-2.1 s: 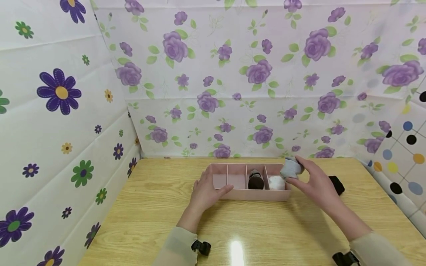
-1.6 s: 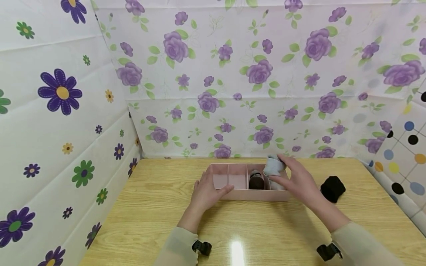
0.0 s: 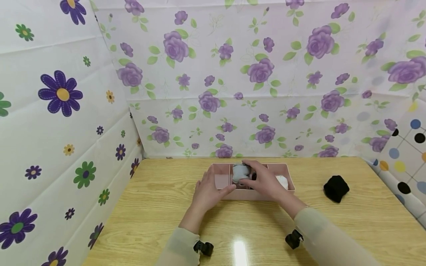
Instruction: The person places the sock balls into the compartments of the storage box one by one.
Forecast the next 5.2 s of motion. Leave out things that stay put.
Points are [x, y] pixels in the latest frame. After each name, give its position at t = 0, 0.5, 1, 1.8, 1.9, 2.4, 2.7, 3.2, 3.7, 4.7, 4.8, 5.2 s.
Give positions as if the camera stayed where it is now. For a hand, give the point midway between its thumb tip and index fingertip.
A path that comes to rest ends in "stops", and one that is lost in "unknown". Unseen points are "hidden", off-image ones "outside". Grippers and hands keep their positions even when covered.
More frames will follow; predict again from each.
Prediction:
right hand: [238, 169] [238, 171] [238, 171] [251, 172] [255, 173] [267, 177] [275, 179] [292, 179] [312, 176] [330, 183] stops

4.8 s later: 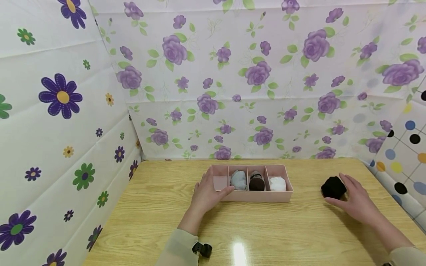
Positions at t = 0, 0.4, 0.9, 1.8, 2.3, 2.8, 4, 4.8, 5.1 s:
black sock ball: [333, 189] [333, 189] [334, 189] [333, 189] [330, 190] [321, 185] [277, 172] [252, 170] [244, 170]
right hand: [328, 183] [327, 182] [326, 182] [325, 183] [322, 183] [313, 180] [273, 169] [248, 167] [240, 167]

